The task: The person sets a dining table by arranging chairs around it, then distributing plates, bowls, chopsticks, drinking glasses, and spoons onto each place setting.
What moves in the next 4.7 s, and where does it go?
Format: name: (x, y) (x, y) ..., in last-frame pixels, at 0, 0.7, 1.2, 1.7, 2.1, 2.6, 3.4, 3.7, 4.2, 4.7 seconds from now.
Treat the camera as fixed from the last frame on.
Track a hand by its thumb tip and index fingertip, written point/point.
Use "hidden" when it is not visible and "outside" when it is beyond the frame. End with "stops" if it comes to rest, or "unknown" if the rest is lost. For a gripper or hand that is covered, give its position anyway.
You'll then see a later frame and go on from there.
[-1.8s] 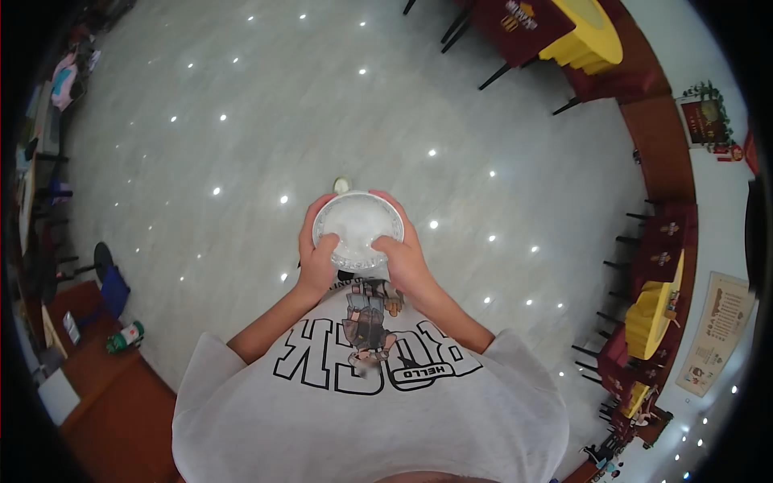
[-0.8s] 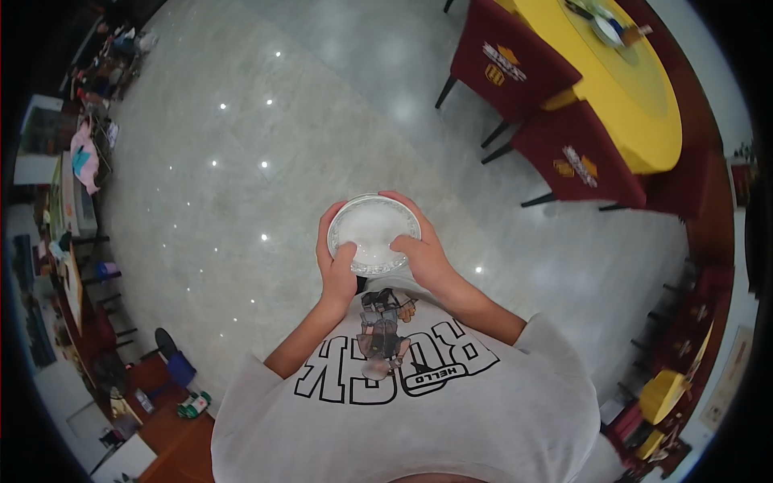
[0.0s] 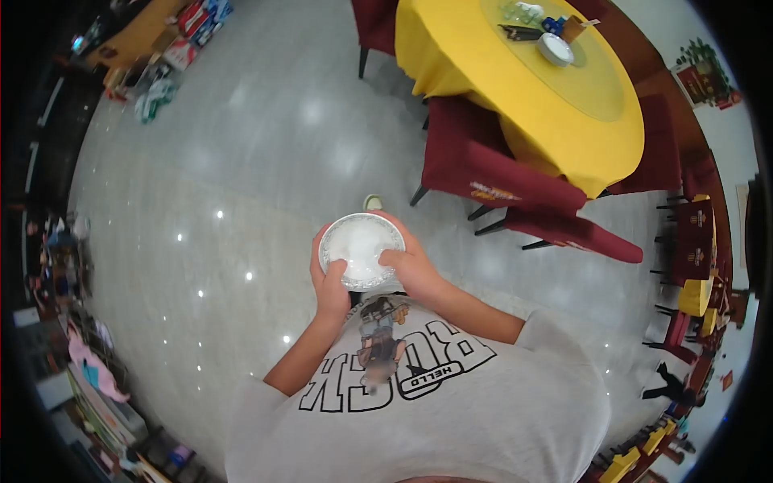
stack of white bowls: (361, 251) (325, 31) outside outside outside outside outside (484, 13) (554, 68) (588, 88)
left hand: (340, 261)/(333, 225) (310, 38)/(312, 34) outside outside outside outside outside (477, 8)/(489, 17) (548, 61)/(553, 66) (583, 83)/(584, 85)
right hand: (384, 258)/(369, 214) (339, 39)/(337, 26) outside outside outside outside outside/(447, 4) (475, 16)/(491, 28) (552, 73)/(558, 80) (588, 94)/(590, 97)

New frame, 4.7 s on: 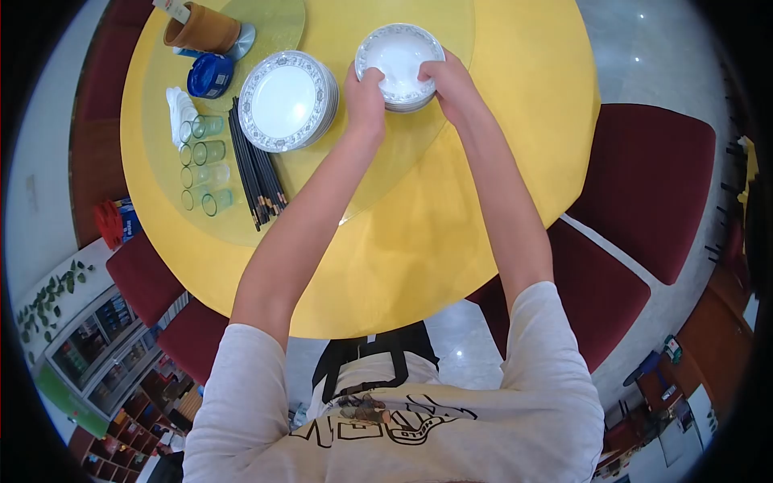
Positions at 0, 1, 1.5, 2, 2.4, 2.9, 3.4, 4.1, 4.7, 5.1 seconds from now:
stack of white bowls: (400, 66) (377, 11) stops
maroon covered chair: (196, 344) (196, 344) (196, 344) (196, 344) (196, 344) (202, 348) (209, 349) (222, 355) stops
left hand: (378, 72)/(377, 56) (322, 23)/(308, 18) (276, 383)/(284, 382) (303, 464)/(300, 458) (286, 447)/(282, 445) (235, 416)/(232, 411) (176, 359)/(171, 360) (185, 363)/(183, 362) (168, 360)/(163, 361) (116, 286)/(108, 282)
right hand: (422, 75)/(415, 50) (419, 14)/outside (332, 343)/(330, 341) (242, 408)/(238, 402) (248, 403)/(242, 395) (217, 392)/(199, 378) (215, 388)/(201, 380) (219, 392)/(213, 387) (167, 357)/(164, 348) (149, 315)/(139, 306)

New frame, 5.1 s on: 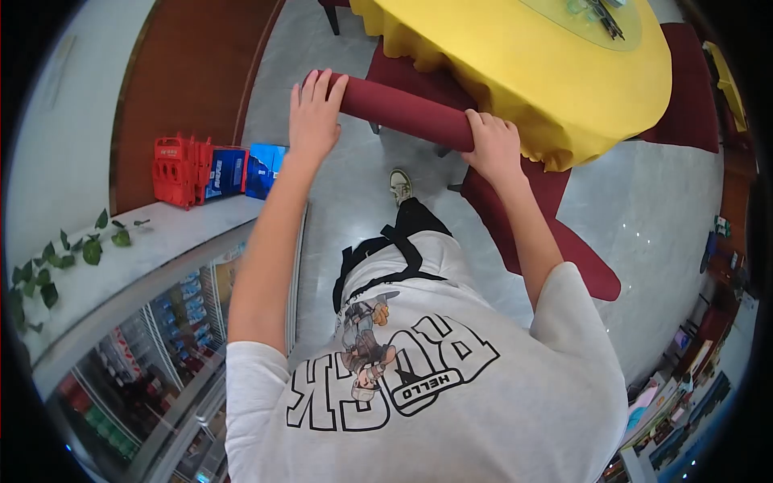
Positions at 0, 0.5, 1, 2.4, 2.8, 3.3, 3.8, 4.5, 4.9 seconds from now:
maroon covered chair: (405, 106) (417, 128) (396, 164) (380, 47) stops
maroon covered chair: hidden (319, 2) (319, 2) outside outside outside outside outside outside
left hand: (332, 118)/(341, 77) (339, 122)/(347, 110) (323, 182)/(328, 169) outside outside outside outside outside outside
right hand: (467, 152)/(468, 115) (476, 167)/(470, 144) (452, 226)/(451, 195) outside outside outside outside outside outside

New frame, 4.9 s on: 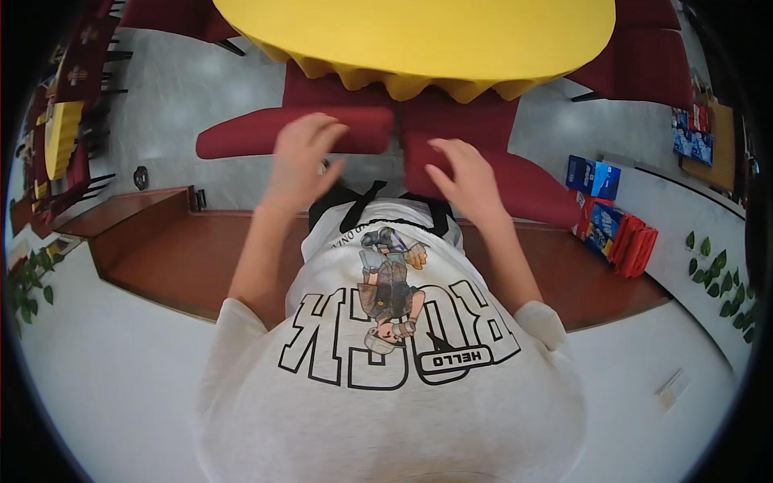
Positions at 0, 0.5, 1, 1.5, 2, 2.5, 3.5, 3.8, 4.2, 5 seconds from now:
maroon covered chair: (302, 123) (300, 127) (316, 162) (308, 154) (342, 152) stops
maroon covered chair: (175, 18) (175, 18) (175, 18) (175, 18) (175, 18) (175, 18) outside outside outside outside
left hand: (337, 163)/(343, 127) (222, 148)/(221, 124) (226, 199)/(228, 181) (172, 195)/(174, 181) (131, 150)/(133, 148) (95, 84)/(92, 82) unknown
right hand: (433, 171)/(437, 143) (334, 149)/(324, 116) (338, 206)/(322, 175) (220, 209)/(206, 178) (198, 206)/(215, 170) (125, 25)/(134, 8) (130, 1)/outside (130, 5)/outside (128, 15)/(135, 2) unknown

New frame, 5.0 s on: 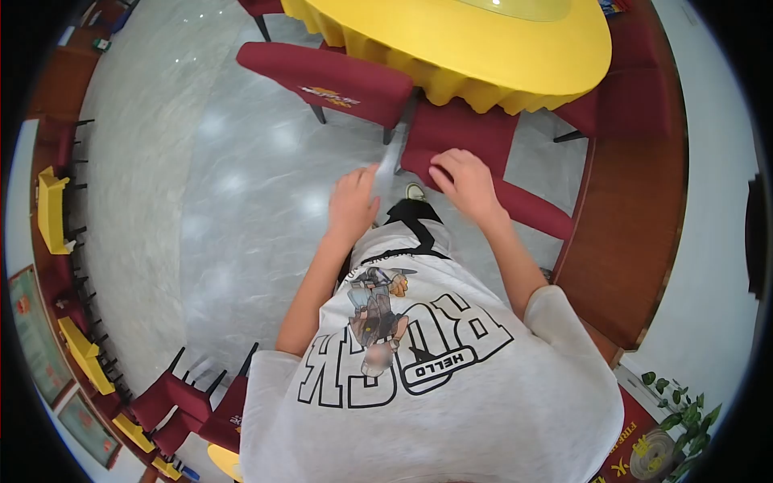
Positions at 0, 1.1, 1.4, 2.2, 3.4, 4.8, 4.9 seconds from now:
maroon covered chair: (332, 85) (339, 96) (330, 124) (315, 83) stops
maroon covered chair: (260, 7) (260, 7) (260, 7) (260, 7) outside outside outside
left hand: (377, 198)/(378, 168) (263, 69)/(269, 59) (251, 110)/(262, 97) unknown
right hand: (436, 171)/(439, 163) (379, 98)/(375, 74) (372, 142)/(366, 113) (165, 91)/(171, 81) outside outside outside

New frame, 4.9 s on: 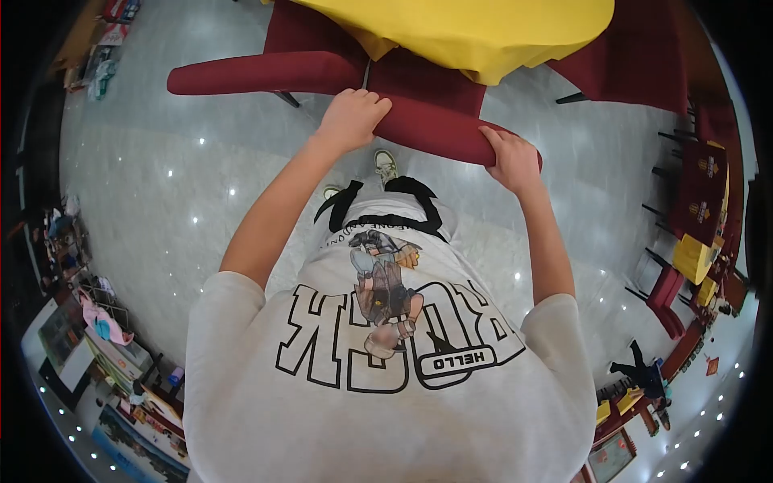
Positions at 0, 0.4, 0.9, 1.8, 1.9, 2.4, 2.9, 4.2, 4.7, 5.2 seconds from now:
maroon covered chair: (437, 118) (431, 144) (429, 160) (449, 156) stops
maroon covered chair: (280, 63) (280, 63) (280, 63) (301, 90) (298, 102) (278, 115) (245, 93) (251, 86) stops
left hand: (370, 126)/(381, 108) (367, 161)/(377, 149) (364, 184)/(381, 149) (188, 103)/(186, 94) (186, 114)/(185, 106) (178, 146)/(181, 128) (157, 135)/(162, 104) (138, 55)/(146, 46) (130, 41)/(136, 34) outside
right hand: (495, 156)/(486, 129) (490, 193)/(481, 164) (471, 208)/(464, 163) (285, 117)/(283, 89) (286, 131)/(283, 104) (268, 164)/(261, 128) (169, 137)/(170, 102) (164, 72)/(176, 57) (150, 35)/(157, 27) outside

